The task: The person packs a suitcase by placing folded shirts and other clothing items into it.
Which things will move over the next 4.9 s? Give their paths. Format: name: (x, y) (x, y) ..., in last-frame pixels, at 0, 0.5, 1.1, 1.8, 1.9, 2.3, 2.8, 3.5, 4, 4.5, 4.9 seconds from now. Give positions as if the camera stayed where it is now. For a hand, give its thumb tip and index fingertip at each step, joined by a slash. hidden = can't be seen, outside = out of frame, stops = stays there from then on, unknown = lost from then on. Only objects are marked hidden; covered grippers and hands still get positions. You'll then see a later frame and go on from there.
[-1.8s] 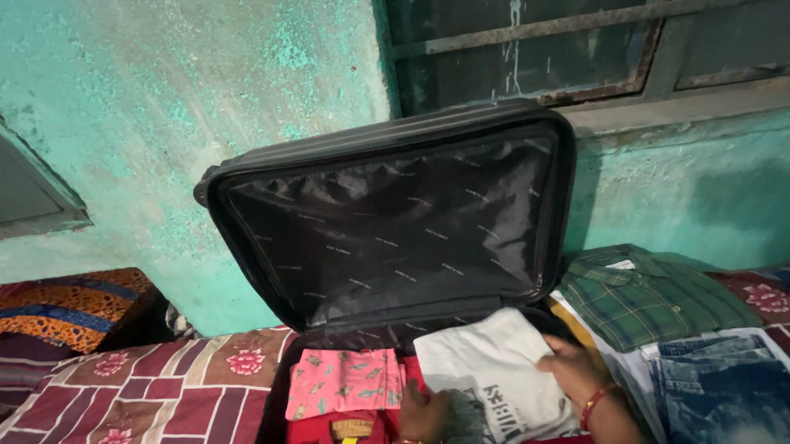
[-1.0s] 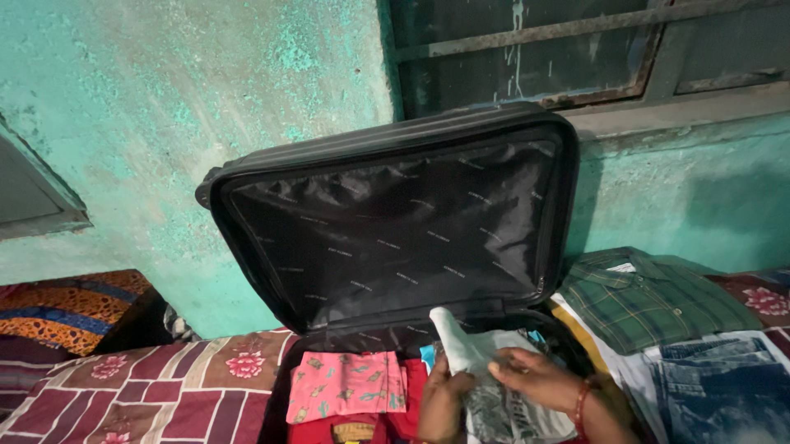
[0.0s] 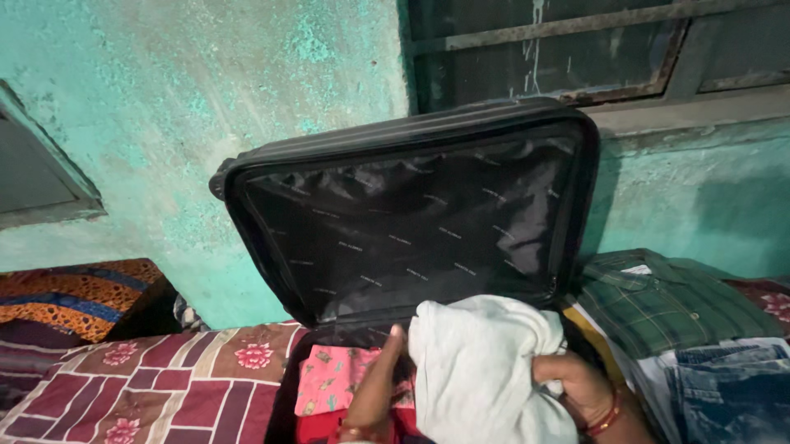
light grey printed T-shirt: (485, 374) (468, 386) (476, 374) (391, 369) (394, 369) (413, 368) (501, 356) (436, 376) (443, 378) (461, 396) (523, 365)
left hand: (393, 333)/(421, 336) (421, 394)/(433, 364) (420, 398)/(420, 379) (385, 356)/(419, 338) (381, 357)/(417, 339) (376, 354)/(418, 340) (395, 349)/(422, 350) (385, 363)/(409, 344) (372, 351)/(390, 343) (397, 401)/(407, 367) (451, 376)/(456, 339)
right hand: (534, 372)/(504, 350) (504, 358)/(489, 354) (499, 354)/(482, 337) (415, 365)/(406, 344) (442, 347)/(445, 317) (477, 336)/(445, 353) (478, 327)/(473, 305) (468, 329)/(462, 310) (492, 339)/(462, 357) (505, 368)/(492, 371) (578, 320)/(558, 325)

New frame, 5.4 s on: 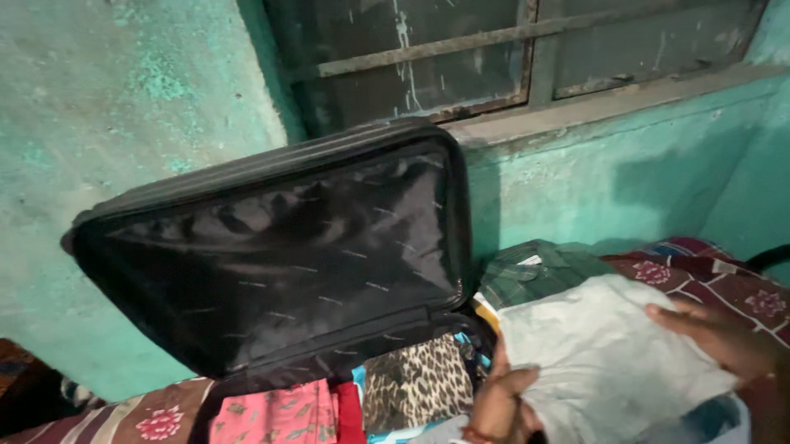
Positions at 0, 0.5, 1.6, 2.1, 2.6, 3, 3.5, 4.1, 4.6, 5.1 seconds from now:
light grey printed T-shirt: (611, 360) (632, 379) (633, 381) (618, 367) stops
leopard-print shorts with dark waistband: (417, 385) (417, 385) (417, 385) (417, 385) (417, 385) (417, 385) (409, 393) (347, 385) (302, 442) (310, 442)
left hand: (534, 374)/(521, 317) (574, 383)/(551, 342) (623, 391)/(597, 341) (624, 388)/(589, 335) (593, 413)/(565, 356) (455, 407)/(430, 362) (383, 428)/(356, 396) (295, 402)/(334, 401) (285, 425)/(316, 417) (229, 433)/(281, 417)
right hand: (651, 310)/(648, 317) (685, 352)/(701, 341) (673, 319)/(665, 311) (600, 345)/(606, 320) (567, 336)/(571, 317) (479, 352)/(477, 339) (448, 380)/(461, 346) outside/(309, 399) (330, 424)/(314, 398) (351, 390)/(350, 380)

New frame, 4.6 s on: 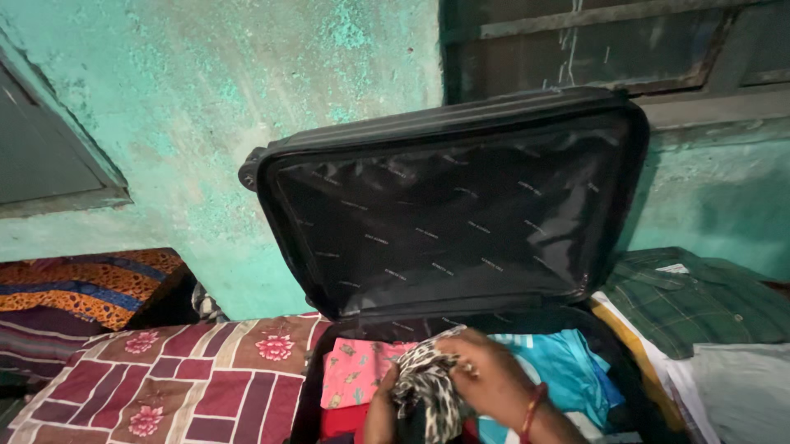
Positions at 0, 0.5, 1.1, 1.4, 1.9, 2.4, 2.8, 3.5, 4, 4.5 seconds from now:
leopard-print shorts with dark waistband: (430, 385) (445, 387) (488, 363) (509, 356) (483, 383) (475, 387) (477, 378) (464, 362) (517, 309) (571, 380)
left hand: (396, 367)/(423, 367) (357, 361)/(397, 358) (435, 375)/(406, 348) (402, 395)/(396, 372) (405, 376)/(368, 366) (431, 417)/(397, 382) (403, 412)/(393, 398) (384, 347)/(362, 327) (288, 254)/(281, 208) (338, 375)/(368, 348)
right hand: (453, 376)/(438, 349) (478, 349)/(472, 340) (514, 308)/(499, 309) (560, 285)/(528, 278) (574, 304)/(581, 286) (471, 386)/(465, 370) (436, 427)/(437, 385) (540, 276)/(538, 251) (761, 32)/outside (706, 154)/(705, 114)

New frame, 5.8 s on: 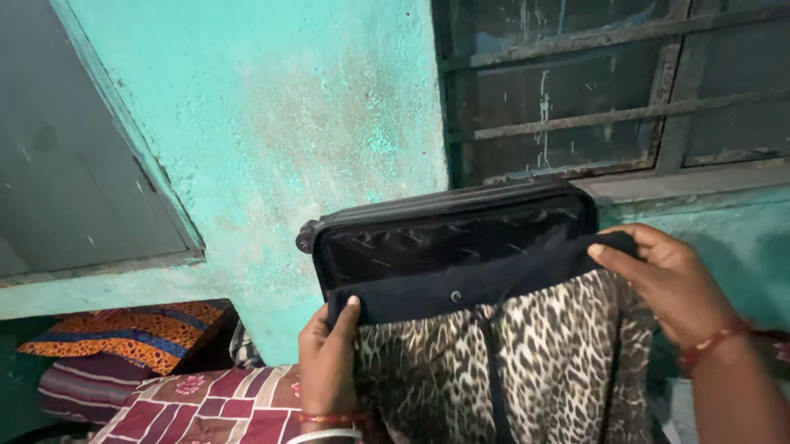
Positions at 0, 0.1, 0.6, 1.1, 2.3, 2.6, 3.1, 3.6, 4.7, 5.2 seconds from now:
leopard-print shorts with dark waistband: (500, 352) (501, 352) (485, 372) (480, 377) (505, 362) (511, 356) (482, 379) (496, 377) (514, 336) (467, 374)
left hand: (353, 304)/(363, 303) (359, 302)/(369, 303) (445, 309)/(463, 329) (434, 320)/(466, 342) (451, 338)/(451, 307) (455, 324)/(456, 301) (458, 340)/(464, 312) (463, 341)/(451, 306) (409, 335)/(411, 314) (395, 345)/(413, 309)
right hand: (600, 254)/(596, 243) (585, 253)/(585, 244) (482, 306)/(485, 291) (459, 328)/(463, 294) (563, 287)/(550, 252) (573, 294)/(550, 258) (543, 370)/(525, 304) (516, 323)/(506, 317) (626, 277)/(609, 255) (570, 395)/(550, 380)

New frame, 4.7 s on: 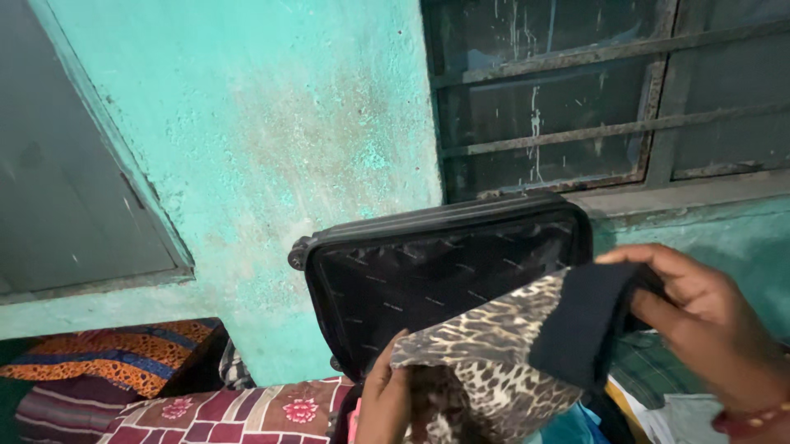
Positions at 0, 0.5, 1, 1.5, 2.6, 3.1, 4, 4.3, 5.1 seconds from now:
leopard-print shorts with dark waistband: (512, 352) (466, 391) (438, 380) (442, 370) (519, 381) (489, 382) (502, 395) (489, 377) (509, 409)
left hand: (407, 351)/(407, 330) (392, 362)/(410, 326) (394, 361)/(403, 314) (407, 392)/(404, 325) (399, 379)/(395, 361) (385, 358)/(386, 349) (467, 346)/(469, 340) (454, 356)/(483, 333) (494, 375)/(489, 371)
right hand: (621, 290)/(603, 268) (569, 410)/(549, 396) (505, 397)/(497, 401) (502, 347)/(481, 342) (560, 331)/(549, 294) (571, 332)/(559, 313) (487, 347)/(486, 320) (496, 360)/(487, 310) (529, 398)/(498, 333)

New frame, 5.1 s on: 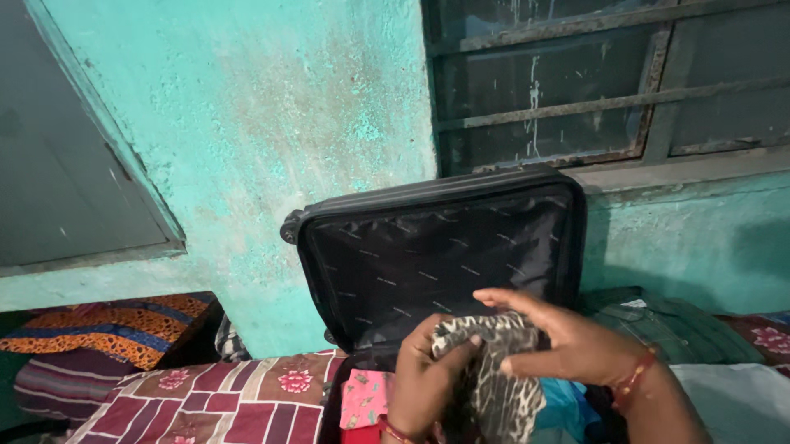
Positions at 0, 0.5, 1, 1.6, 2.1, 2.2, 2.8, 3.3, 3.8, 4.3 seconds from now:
leopard-print shorts with dark waistband: (491, 376) (505, 381) (519, 358) (469, 370) (459, 372) (455, 376) (451, 378) (465, 377) (458, 366) (436, 355)
left hand: (478, 344)/(473, 339) (497, 388)/(480, 332) (471, 423)/(461, 396) (416, 353)/(463, 343) (382, 364)/(394, 353) (382, 363)/(395, 351) (437, 352)/(413, 322) (467, 354)/(437, 310) (431, 331)/(424, 315) (394, 343)/(402, 334)
right hand: (512, 366)/(483, 302) (495, 358)/(490, 348) (533, 312)/(521, 292) (516, 363)/(469, 351) (547, 370)/(511, 364) (542, 384)/(512, 384) (477, 352)/(461, 332) (462, 314)/(452, 310) (493, 354)/(465, 379) (507, 340)/(469, 351)

